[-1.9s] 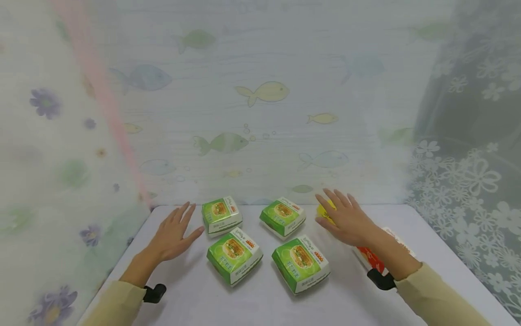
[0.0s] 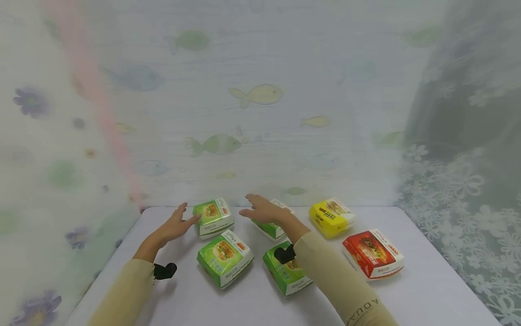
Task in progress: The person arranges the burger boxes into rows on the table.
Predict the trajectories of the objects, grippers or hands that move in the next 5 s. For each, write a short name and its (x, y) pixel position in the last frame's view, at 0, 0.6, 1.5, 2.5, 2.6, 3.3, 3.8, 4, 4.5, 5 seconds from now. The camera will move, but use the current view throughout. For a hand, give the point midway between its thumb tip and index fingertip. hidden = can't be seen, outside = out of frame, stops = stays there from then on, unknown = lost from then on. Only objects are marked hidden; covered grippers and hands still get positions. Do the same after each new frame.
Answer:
left hand: (191, 209) (192, 210) (198, 212) (197, 217) (198, 216) (192, 218) (202, 218) stops
right hand: (241, 203) (229, 211) (223, 224) (227, 209) (228, 213) (228, 209) (229, 222) stops

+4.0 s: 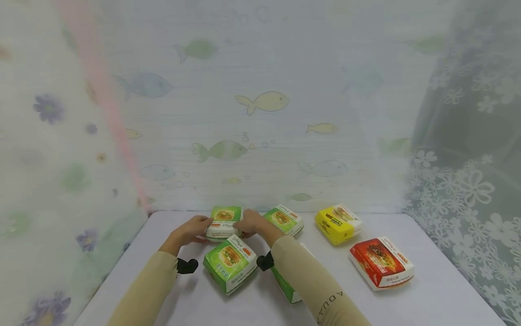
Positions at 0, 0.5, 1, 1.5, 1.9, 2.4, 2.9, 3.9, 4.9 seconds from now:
left hand: (210, 221) (210, 222) (207, 220) (198, 224) (205, 239) (216, 253) (216, 247) (211, 248) (208, 249)
right hand: (235, 226) (235, 226) (235, 225) (243, 227) (244, 238) (245, 254) (245, 258) (244, 254) (243, 259)

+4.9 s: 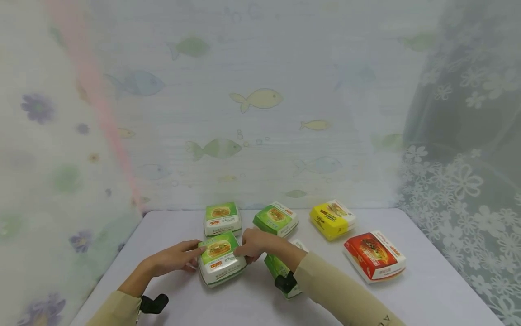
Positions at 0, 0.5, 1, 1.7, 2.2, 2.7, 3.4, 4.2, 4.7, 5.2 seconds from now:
green and white burger box: (221, 259) (223, 259) (217, 256) (210, 253) (209, 255) (208, 251) stops
left hand: (204, 248) (202, 250) (204, 245) (197, 241) (194, 241) (201, 228) (241, 212) (257, 211) stops
right hand: (238, 256) (236, 250) (231, 255) (221, 252) (225, 253) (248, 243) (289, 215) (292, 209) (288, 216) (288, 219)

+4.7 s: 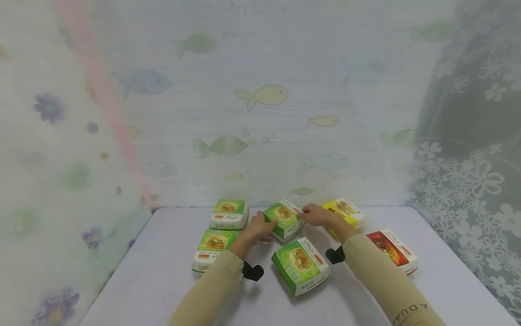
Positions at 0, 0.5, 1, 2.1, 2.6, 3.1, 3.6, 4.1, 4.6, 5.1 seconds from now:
green and white burger box: (284, 219) (284, 219) (284, 219) (287, 221) (288, 224) (290, 229) (290, 229) (289, 229) (285, 224) (284, 224)
left hand: (267, 218) (266, 215) (264, 216) (266, 218) (268, 225) (271, 228) (269, 223) (270, 222) (267, 219) (265, 219)
right hand: (297, 218) (297, 221) (300, 216) (299, 217) (298, 213) (300, 226) (298, 237) (297, 240) (294, 236) (296, 236)

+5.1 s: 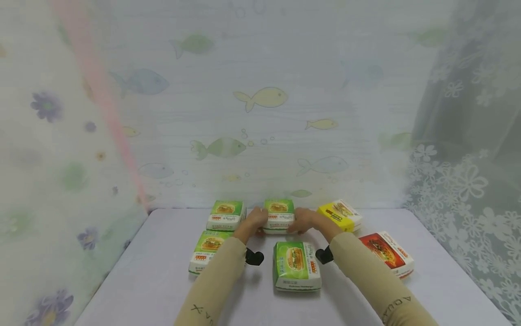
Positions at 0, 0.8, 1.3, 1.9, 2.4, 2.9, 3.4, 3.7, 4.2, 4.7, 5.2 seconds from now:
green and white burger box: (296, 265) (296, 265) (297, 265) (294, 265) (294, 265) (289, 265) (284, 260) (280, 257) stops
left hand: (261, 210) (265, 229) (275, 257) (274, 254) (275, 254) (271, 250) (267, 245) (264, 244) (262, 244) (258, 236) (259, 234)
right hand: (289, 226) (301, 235) (302, 245) (306, 260) (300, 249) (304, 262) (297, 257) (292, 254) (292, 256) (298, 253) (311, 250)

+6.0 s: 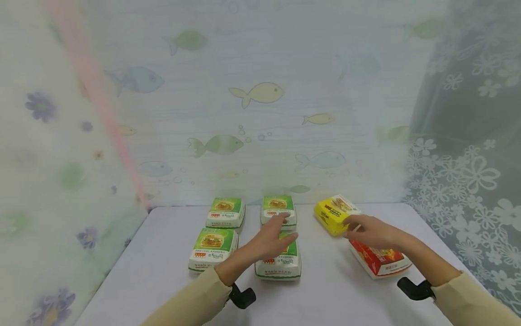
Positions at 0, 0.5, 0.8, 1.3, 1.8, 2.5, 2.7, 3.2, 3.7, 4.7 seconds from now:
left hand: (291, 223) (306, 217) (311, 214) (322, 211) (322, 216) (325, 219) (322, 218) (318, 214) (317, 214) (322, 221)
right hand: (340, 233) (353, 220) (355, 213) (351, 201) (350, 203) (350, 208) (351, 212) (355, 205) (349, 209) (347, 212)

